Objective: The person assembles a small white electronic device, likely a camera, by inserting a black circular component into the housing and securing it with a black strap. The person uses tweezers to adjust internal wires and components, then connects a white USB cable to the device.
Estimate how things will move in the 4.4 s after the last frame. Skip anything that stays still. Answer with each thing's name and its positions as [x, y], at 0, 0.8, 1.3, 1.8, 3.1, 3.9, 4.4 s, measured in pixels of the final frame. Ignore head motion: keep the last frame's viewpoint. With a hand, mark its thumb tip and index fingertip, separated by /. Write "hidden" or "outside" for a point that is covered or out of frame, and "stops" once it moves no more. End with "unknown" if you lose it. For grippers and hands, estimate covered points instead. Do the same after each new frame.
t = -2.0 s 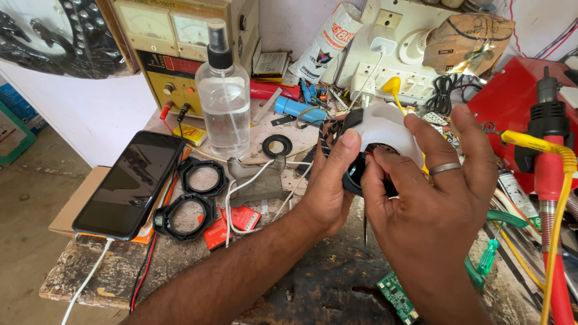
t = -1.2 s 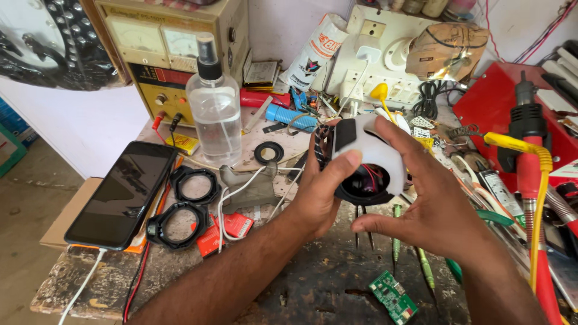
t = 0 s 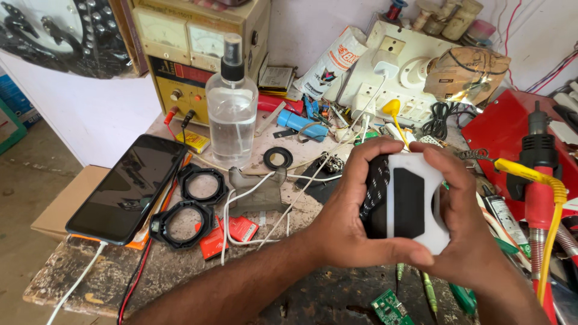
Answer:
white and black speaker housing with strap: [405, 202] [411, 192] [423, 199] [420, 205] [455, 196] [410, 191] [366, 145]
left hand: [416, 268]/[388, 156] [442, 250]/[394, 143] [423, 246]/[421, 158] [412, 252]/[424, 157] [440, 252]/[405, 154] [411, 204]/[397, 161] [369, 149]/[356, 132]
right hand: [390, 253]/[432, 152] [384, 211]/[443, 191] [455, 262]/[450, 158] [418, 253]/[432, 167] [521, 201]/[456, 160] [455, 194]/[418, 171] [414, 187]/[415, 180]

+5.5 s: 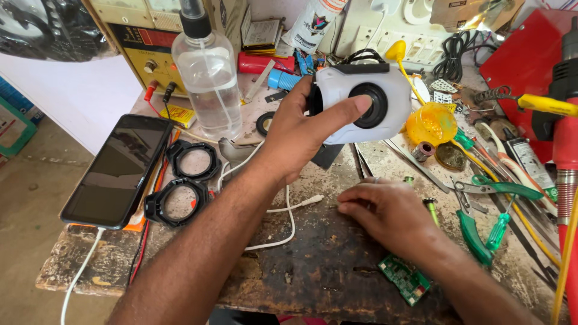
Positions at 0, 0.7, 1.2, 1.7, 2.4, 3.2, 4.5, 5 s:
white and black speaker housing with strap: [361, 104] [343, 162] [336, 187] [334, 186] [295, 144] [269, 126] [280, 136] [277, 134]
left hand: [360, 104]/[349, 82] [340, 171]/[330, 141] [329, 214]/[320, 159] [328, 211]/[322, 157] [276, 154]/[278, 127] [241, 133]/[247, 115] [271, 142]/[264, 127] [276, 131]/[269, 119]
right hand: [342, 205]/[343, 198] [354, 218]/[352, 209] [383, 182]/[382, 180] [372, 159]/[367, 158] [354, 155]/[353, 147] [323, 145]/[322, 145] [296, 173]/[296, 161] [288, 182]/[270, 169]

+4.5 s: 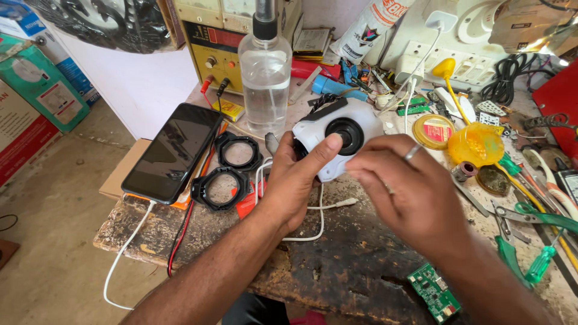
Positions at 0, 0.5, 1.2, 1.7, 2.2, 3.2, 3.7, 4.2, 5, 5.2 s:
white and black speaker housing with strap: [338, 135] [337, 133] [395, 158] [429, 184] [429, 190] [415, 169] [405, 147] [395, 130] [415, 90] [423, 95]
screwdriver with translucent green handle: [540, 265] [540, 265] [518, 268] outside [567, 193] [453, 198] [411, 189] [397, 177] [401, 159] [404, 160]
thin metal screwdriver shaft: [557, 238] hidden hidden [530, 185] [504, 178] hidden hidden hidden hidden hidden
left hand: [331, 140]/[320, 126] [340, 129]/[328, 119] [397, 143]/[393, 142] [426, 186]/[420, 158] [424, 198]/[421, 164] [400, 156]/[409, 141] [378, 134]/[396, 134] [368, 119]/[379, 116] [387, 83]/[394, 76] [394, 85]/[399, 77]
right hand: [356, 170]/[359, 159] [348, 178]/[334, 163] [536, 282]/[516, 254] outside [565, 192]/outside [458, 209]/[454, 186] [421, 198]/[417, 189] [418, 190]/[419, 188] [428, 184]/[418, 165] [431, 190]/[418, 160]

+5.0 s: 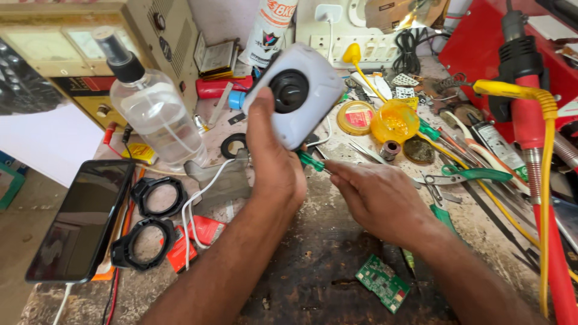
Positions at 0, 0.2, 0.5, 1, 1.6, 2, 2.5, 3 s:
white and black speaker housing with strap: [294, 95] [303, 98] [279, 91] [275, 92] [291, 101] [312, 114] [315, 119] [337, 125]
screwdriver with translucent green handle: [311, 162] [313, 162] [297, 154] [298, 155] [307, 163] [316, 175] [321, 177] [417, 165]
thin metal screwdriver shaft: hidden hidden hidden [362, 160] [347, 179] [348, 190] [346, 187] [380, 152]
left hand: [261, 97]/[273, 85] [268, 97]/[278, 85] [244, 95]/[258, 81] [239, 95]/[258, 86] [256, 101]/[270, 89] [283, 113]/[297, 105] [298, 116]/[303, 110] [332, 137]/[315, 118]
right hand: [336, 180]/[326, 164] [340, 185]/[324, 159] [362, 155]/[352, 139] [355, 164]/[371, 157] [335, 179]/[343, 176] [333, 187]/[335, 184] [328, 189]/[332, 180] [437, 176]/[438, 138]

